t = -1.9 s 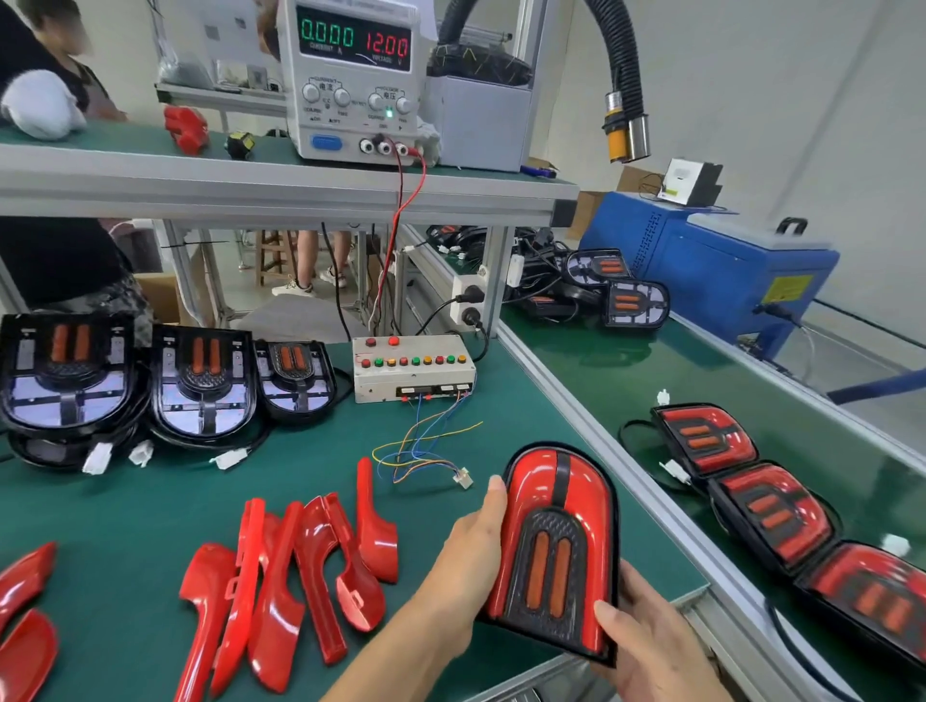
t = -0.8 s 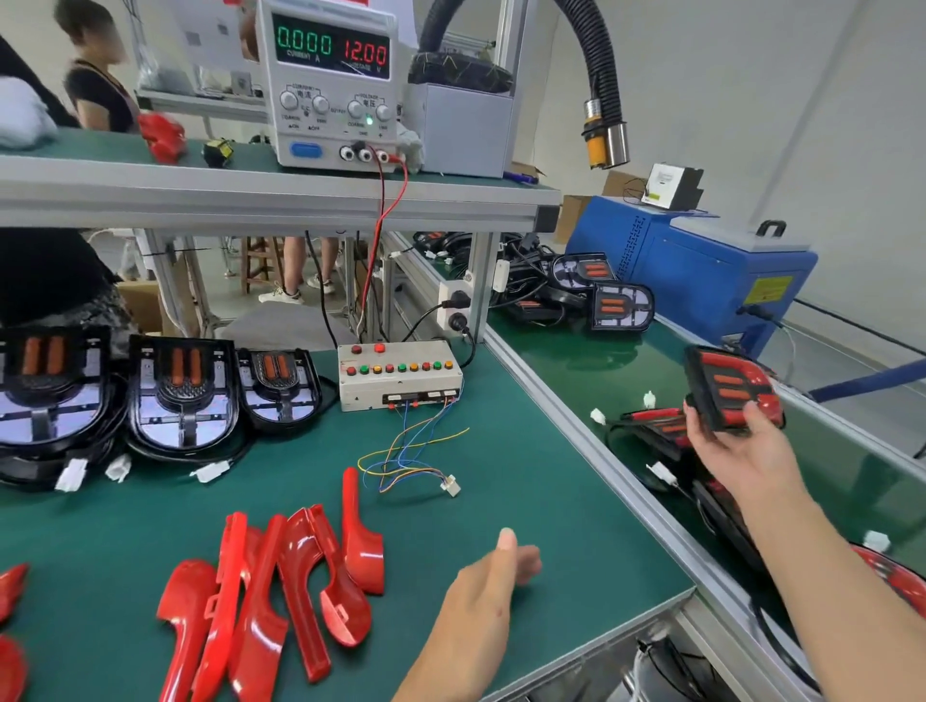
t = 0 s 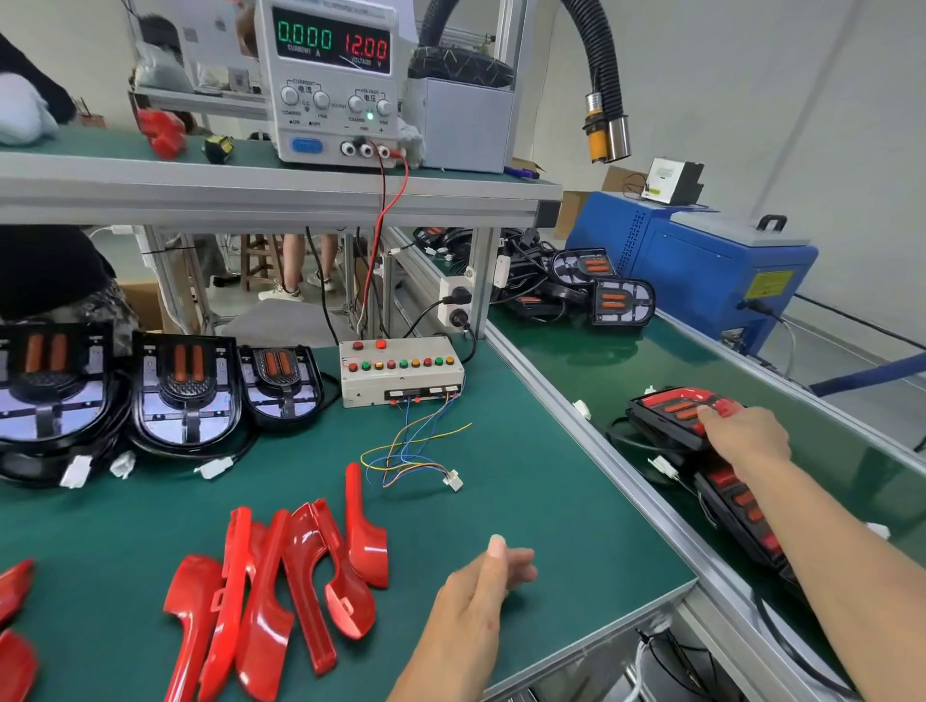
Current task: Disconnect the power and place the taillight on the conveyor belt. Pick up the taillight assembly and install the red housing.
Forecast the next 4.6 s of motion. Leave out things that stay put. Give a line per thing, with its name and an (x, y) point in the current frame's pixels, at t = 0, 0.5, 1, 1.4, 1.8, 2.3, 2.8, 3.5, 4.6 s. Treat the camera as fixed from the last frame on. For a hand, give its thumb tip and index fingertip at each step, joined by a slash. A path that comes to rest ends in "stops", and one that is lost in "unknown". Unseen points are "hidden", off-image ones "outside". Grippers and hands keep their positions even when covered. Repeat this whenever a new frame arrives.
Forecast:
taillight with red housings fitted: (686, 418) (651, 425) stops
black taillight assembly with cable: (51, 381) (51, 381) (51, 381) (51, 381) (40, 375) (31, 377) (69, 374) (277, 454) (273, 437)
left hand: (496, 541)/(540, 559) (463, 535)/(514, 554) (311, 496)/(331, 493) (47, 428)/(26, 437) (2, 406)/outside outside/(6, 428) (8, 441)/(44, 431) (204, 493)/(239, 476) (152, 386)/(178, 398)
right hand: (701, 405)/(726, 435) (688, 389)/(718, 381) (461, 488)/(456, 505) (459, 495)/(459, 517) (453, 495)/(449, 496) (454, 496)/(450, 503) (468, 486)/(467, 500) (297, 456)/(277, 454) (325, 415)/(281, 396)

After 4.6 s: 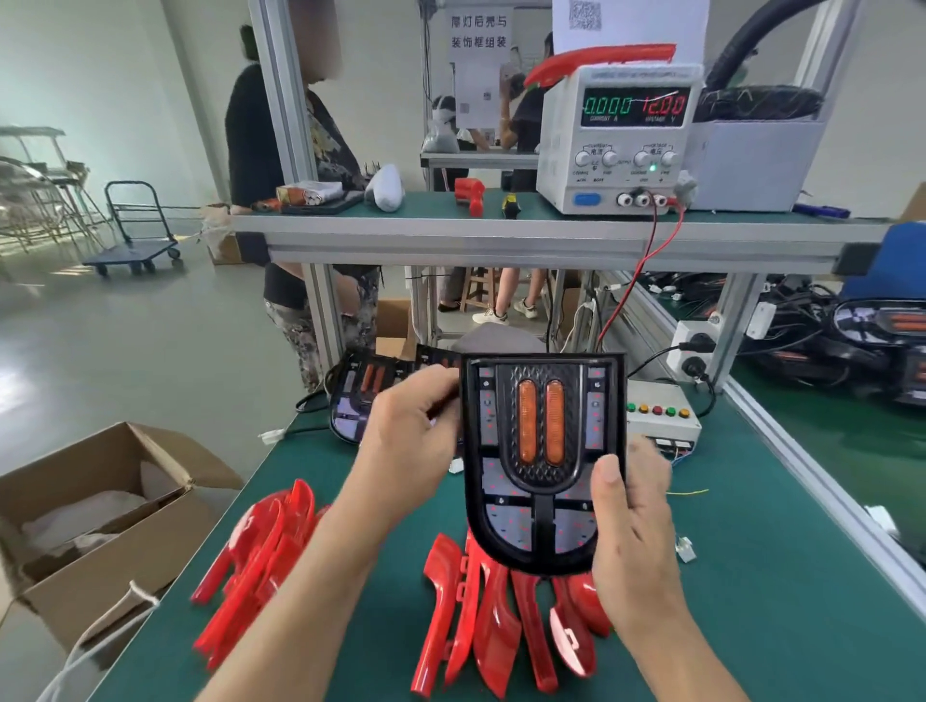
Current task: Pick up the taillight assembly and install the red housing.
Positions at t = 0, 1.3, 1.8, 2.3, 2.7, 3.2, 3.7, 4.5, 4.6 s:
black taillight assembly with cable: (543, 459) outside (757, 643) (754, 662) (747, 663) (734, 650) (684, 624) (699, 634) (700, 635)
curved red plastic housing: (569, 627) (569, 627) hidden hidden hidden (647, 513) (752, 613) (768, 624) (765, 620)
left hand: (464, 397)/(481, 409) (786, 687)/outside (660, 460)/(667, 478) (566, 570)/(592, 548) (573, 551)/(597, 551) (652, 538)/(624, 510) (760, 607)/(726, 574) (751, 628)/(744, 634) (727, 616)/(739, 587)

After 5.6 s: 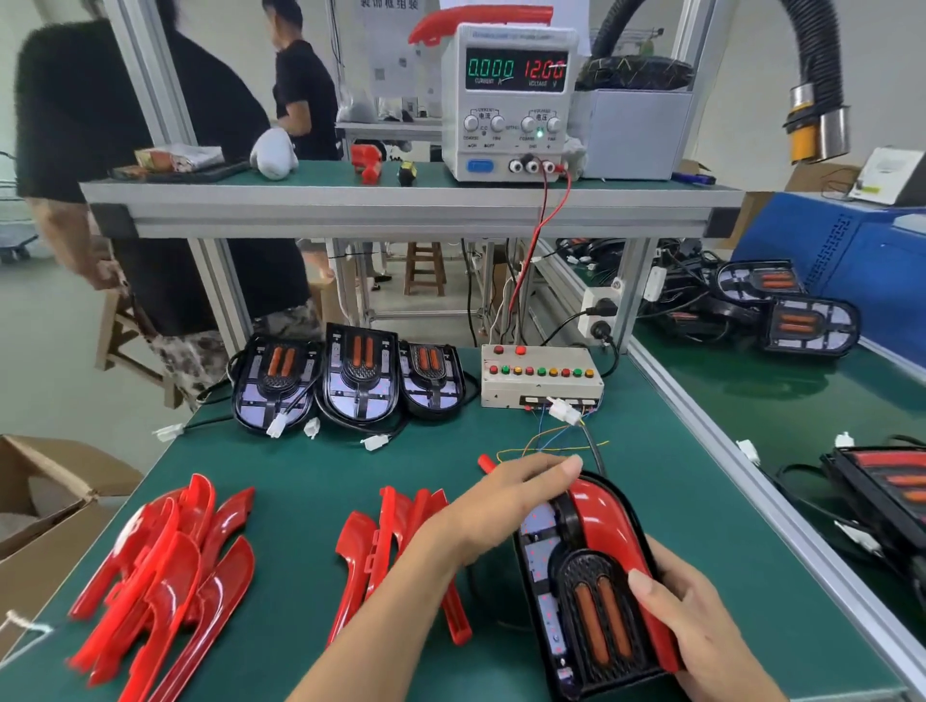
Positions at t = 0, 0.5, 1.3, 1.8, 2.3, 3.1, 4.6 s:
black taillight assembly with cable: (596, 583) (597, 593) (584, 555) stops
curved red plastic housing: (628, 551) (628, 555) (615, 515) (612, 513) (607, 513) (594, 517) (606, 520)
left hand: (578, 463)/(580, 465) (588, 468)/(600, 500) (560, 478)/(562, 463) (552, 468)/(560, 458) (556, 467)/(567, 458) (553, 472)/(560, 460) (563, 477)/(569, 457)
right hand: (616, 572)/(597, 523) (628, 578)/(600, 530) (664, 563)/(637, 567) (656, 562)/(627, 551) (653, 569)/(625, 555) (634, 547)/(607, 538) (636, 561)/(605, 545)

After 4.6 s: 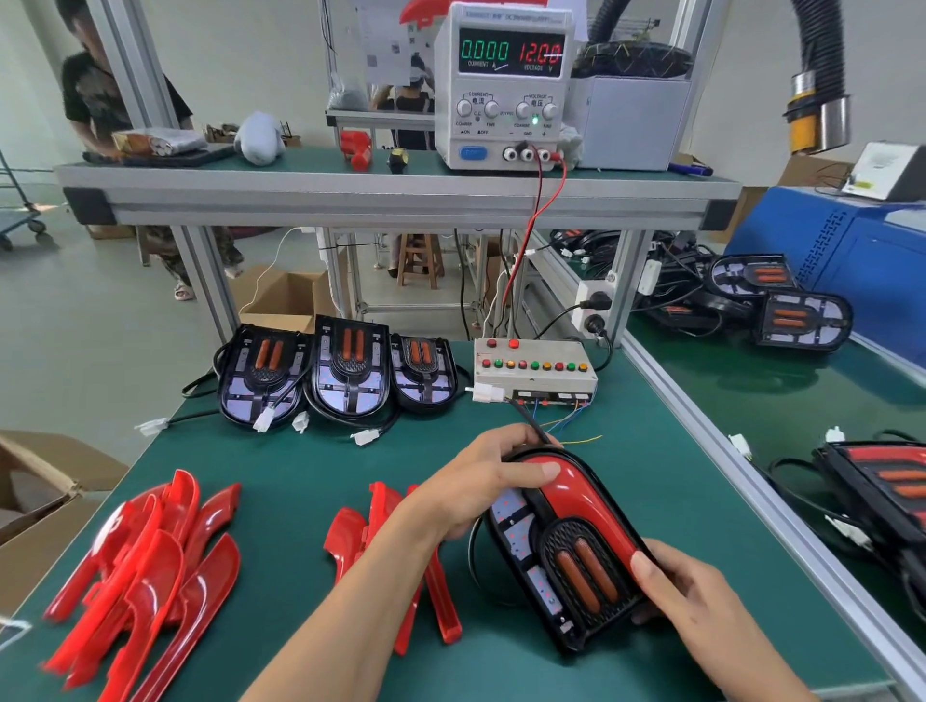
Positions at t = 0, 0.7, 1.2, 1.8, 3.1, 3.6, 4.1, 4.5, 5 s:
black taillight assembly with cable: (570, 550) (576, 551) (577, 559) (578, 560) hidden hidden hidden (624, 576) (628, 577)
curved red plastic housing: (599, 517) (605, 520) (606, 526) (610, 529) hidden hidden hidden (665, 564) (664, 572)
curved red plastic housing: (203, 599) (203, 599) (203, 599) (203, 599) hidden hidden hidden (542, 507) (576, 511)
left hand: (556, 473)/(562, 453) (570, 468)/(565, 457) (568, 464)/(565, 462) (577, 465)/(574, 457) unknown
right hand: (629, 558)/(598, 541) (630, 570)/(606, 543) (632, 590)/(616, 562) (630, 563)/(605, 549) unknown

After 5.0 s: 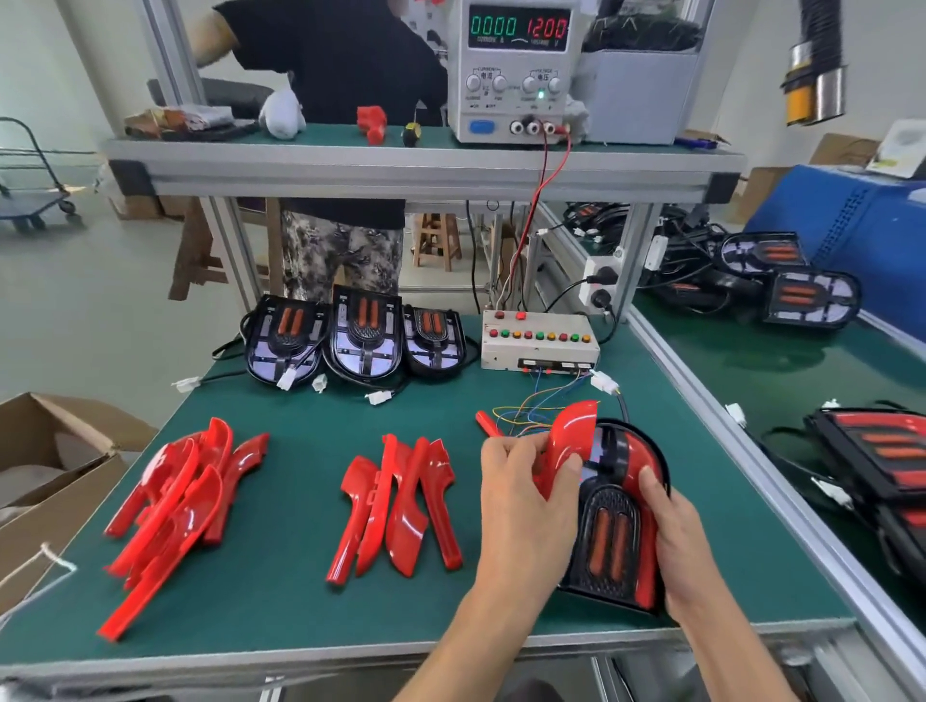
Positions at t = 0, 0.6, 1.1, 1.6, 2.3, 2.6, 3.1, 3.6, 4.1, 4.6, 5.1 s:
curved red plastic housing: (564, 452) (591, 468) (595, 473) (575, 501) (577, 495) (575, 491) (575, 491) (567, 492) stops
left hand: (575, 455)/(569, 437) (606, 491)/(575, 448) (590, 484)/(580, 431) (600, 491)/(587, 477) (598, 498)/(596, 483) (591, 496)/(588, 481) (588, 498)/(588, 482) (577, 496)/(578, 484) (573, 496)/(575, 487) (569, 476)/(585, 491) (602, 533)/(578, 474)
right hand: (634, 468)/(601, 467) (639, 468)/(601, 472) (637, 468)/(601, 472) (636, 468)/(598, 472) (632, 467)/(606, 462) (629, 459)/(642, 422) (572, 420)/(575, 425) (560, 429)/(567, 430) (559, 427)/(566, 428) (557, 426)/(571, 433) (554, 430)/(569, 415)

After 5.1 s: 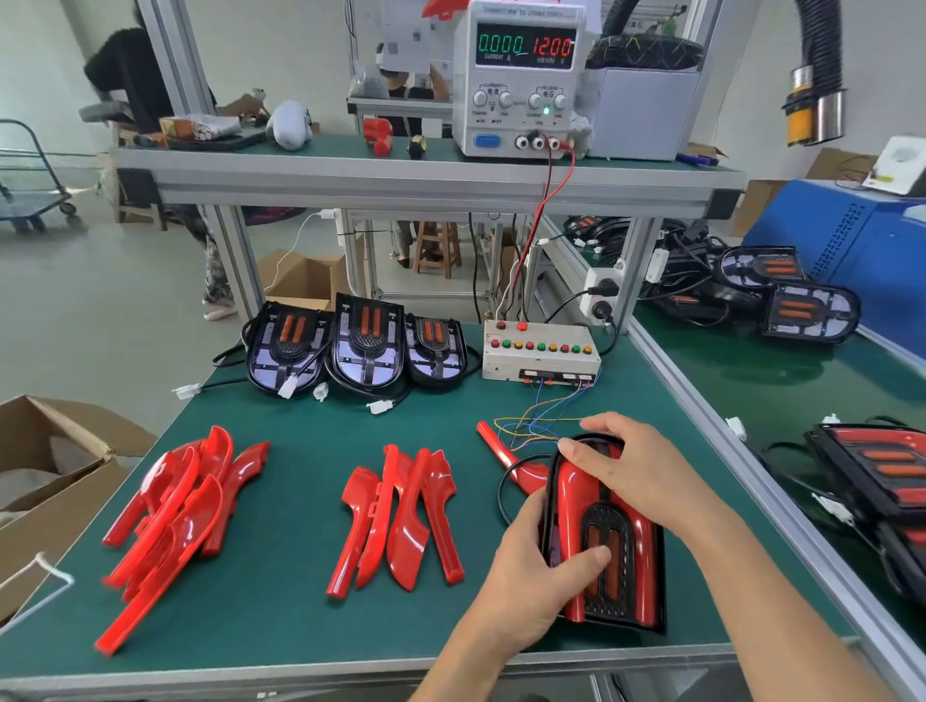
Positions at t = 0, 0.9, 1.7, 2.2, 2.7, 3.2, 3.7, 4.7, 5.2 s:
curved red plastic housing: (644, 540) (623, 472) (629, 479) (633, 477) (646, 539) (648, 541) (647, 540) (641, 538) (638, 537)
left hand: (605, 549)/(581, 488) (605, 558)/(579, 473) (596, 571)/(587, 485) (588, 578)/(582, 482) (592, 570)/(574, 481) (591, 569)/(572, 486) (585, 568)/(568, 487) (579, 520)/(577, 499) (573, 523)/(564, 493)
right hand: (558, 444)/(572, 428) (556, 513)/(594, 544) (550, 526)/(608, 565) (543, 533)/(605, 570) (557, 456)/(564, 443) (565, 454)/(570, 436) (560, 457)/(568, 439) (563, 463)/(567, 429) (571, 460)/(570, 456)

